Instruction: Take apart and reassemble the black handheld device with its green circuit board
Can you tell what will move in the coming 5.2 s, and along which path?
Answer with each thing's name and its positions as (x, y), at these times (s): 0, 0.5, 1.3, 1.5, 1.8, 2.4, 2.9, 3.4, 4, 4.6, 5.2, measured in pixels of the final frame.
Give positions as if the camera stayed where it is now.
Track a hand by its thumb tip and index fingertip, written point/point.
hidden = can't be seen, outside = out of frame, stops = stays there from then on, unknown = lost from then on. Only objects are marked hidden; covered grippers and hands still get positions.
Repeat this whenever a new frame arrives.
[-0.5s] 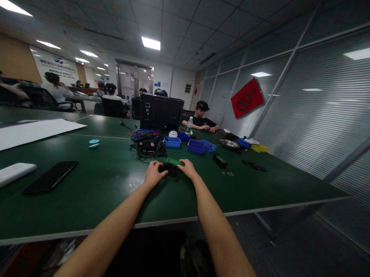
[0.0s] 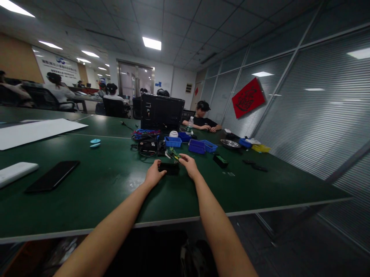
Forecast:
black handheld device casing: (169, 168) (169, 169) (169, 167) (176, 164) (187, 162) (181, 161) (177, 160) (177, 163) (165, 163) (158, 163) (124, 157)
green circuit board: (174, 155) (169, 162) (169, 165) (176, 162) (188, 158) hidden hidden hidden hidden hidden hidden
left hand: (165, 171)/(161, 161) (164, 171)/(160, 158) (164, 170)/(160, 157) (164, 171)/(159, 158) (164, 171)/(160, 159) (164, 170)/(161, 160) (164, 171)/(161, 160) (164, 170)/(161, 160) (167, 169)/(161, 159) (161, 168)/(154, 157) (130, 162)/(121, 159)
right hand: (179, 159)/(178, 155) (175, 164)/(174, 159) (173, 171)/(174, 162) (178, 167)/(181, 161) (192, 159)/(194, 161) (183, 166)/(185, 161) (176, 167)/(176, 162) (190, 159)/(187, 157) (171, 164)/(168, 161) (174, 160)/(171, 163) (177, 159)/(175, 161)

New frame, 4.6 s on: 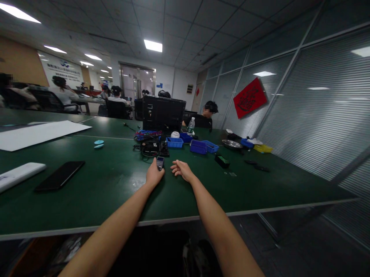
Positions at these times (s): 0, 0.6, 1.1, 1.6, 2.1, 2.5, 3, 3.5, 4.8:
black handheld device casing: (160, 163) (127, 158) (112, 158) (112, 158) (112, 159) (111, 159) (112, 158) (111, 159) (146, 163)
left hand: (163, 168)/(156, 157) (132, 163)/(124, 159) (117, 161)/(99, 158) (117, 163)/(100, 158) (117, 163)/(102, 158) (117, 163)/(101, 158) (116, 163)/(101, 158) (116, 163)/(101, 158) (150, 168)/(144, 165)

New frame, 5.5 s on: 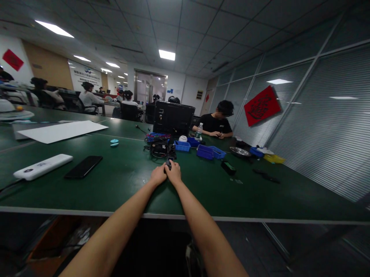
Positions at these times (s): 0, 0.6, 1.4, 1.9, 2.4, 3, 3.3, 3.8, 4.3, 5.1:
black handheld device casing: (168, 165) (184, 163) (202, 160) (201, 165) (203, 167) (203, 167) (203, 167) (201, 166) (207, 166) (176, 168)
right hand: (166, 166)/(170, 160) (182, 168)/(187, 163) (201, 164)/(207, 161) (202, 165)/(205, 163) (190, 166)/(192, 166) (190, 169)/(194, 166) (195, 165)/(194, 168) (201, 168)/(206, 164) (208, 167)/(211, 166) (191, 163)/(188, 169)

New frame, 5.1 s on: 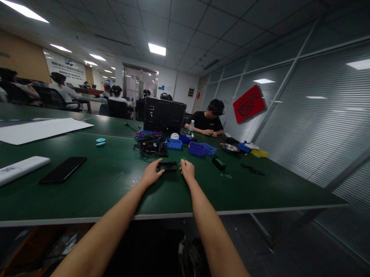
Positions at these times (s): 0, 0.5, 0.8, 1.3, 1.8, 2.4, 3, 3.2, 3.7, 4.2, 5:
black handheld device casing: (168, 166) (167, 166) (167, 166) (168, 168) (169, 168) (168, 167) (189, 163) (188, 162) (182, 162) (173, 161) (158, 164)
green circuit board: (182, 164) (183, 163) (184, 162) (179, 155) (169, 163) (168, 166) (189, 160) (188, 161) hidden hidden hidden
right hand: (182, 160)/(180, 166) (183, 164)/(184, 161) (186, 165)/(191, 162) (181, 159)/(182, 155) (174, 165)/(174, 160) (171, 169)/(173, 162) (189, 163)/(194, 164) (187, 164)/(193, 162) (184, 166)/(186, 161) (172, 164)/(173, 160) (168, 167)/(166, 166)

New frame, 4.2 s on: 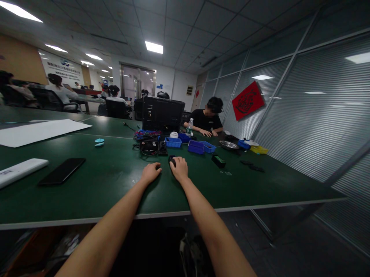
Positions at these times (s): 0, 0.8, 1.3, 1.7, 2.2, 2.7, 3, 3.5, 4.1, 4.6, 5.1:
black handheld device casing: (172, 160) (158, 163) (135, 160) (99, 156) (99, 157) (126, 158) (144, 161) (167, 166) (170, 164) (172, 163) (185, 160)
left hand: (161, 169)/(161, 165) (161, 168)/(159, 159) (138, 162)/(135, 156) (104, 159)/(89, 154) (104, 160)/(95, 161) (129, 163)/(121, 162) (146, 165)/(140, 164) (170, 173)/(165, 166) (167, 174)/(169, 166) stops
right hand: (172, 163)/(173, 159) (168, 166)/(166, 165) (169, 165)/(169, 165) (170, 165)/(169, 164) (170, 165)/(169, 164) (170, 165)/(169, 164) (170, 165)/(169, 164) (171, 163)/(170, 164) (167, 167)/(172, 159) (171, 168)/(176, 158) (184, 164)/(190, 161)

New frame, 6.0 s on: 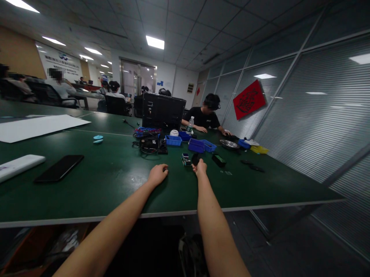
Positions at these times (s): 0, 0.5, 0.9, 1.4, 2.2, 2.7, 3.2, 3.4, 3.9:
green circuit board: (186, 160) (186, 160) (185, 159) (178, 159) (181, 160) (182, 161) (182, 160) (186, 155) (199, 154)
right hand: (201, 159)/(195, 162) (197, 159)/(199, 159) (189, 158)/(191, 163) (178, 161)/(184, 160) (181, 163)/(185, 159) (197, 157)/(200, 156) (181, 163)/(186, 161) (187, 159)/(192, 156) (198, 157)/(204, 155)

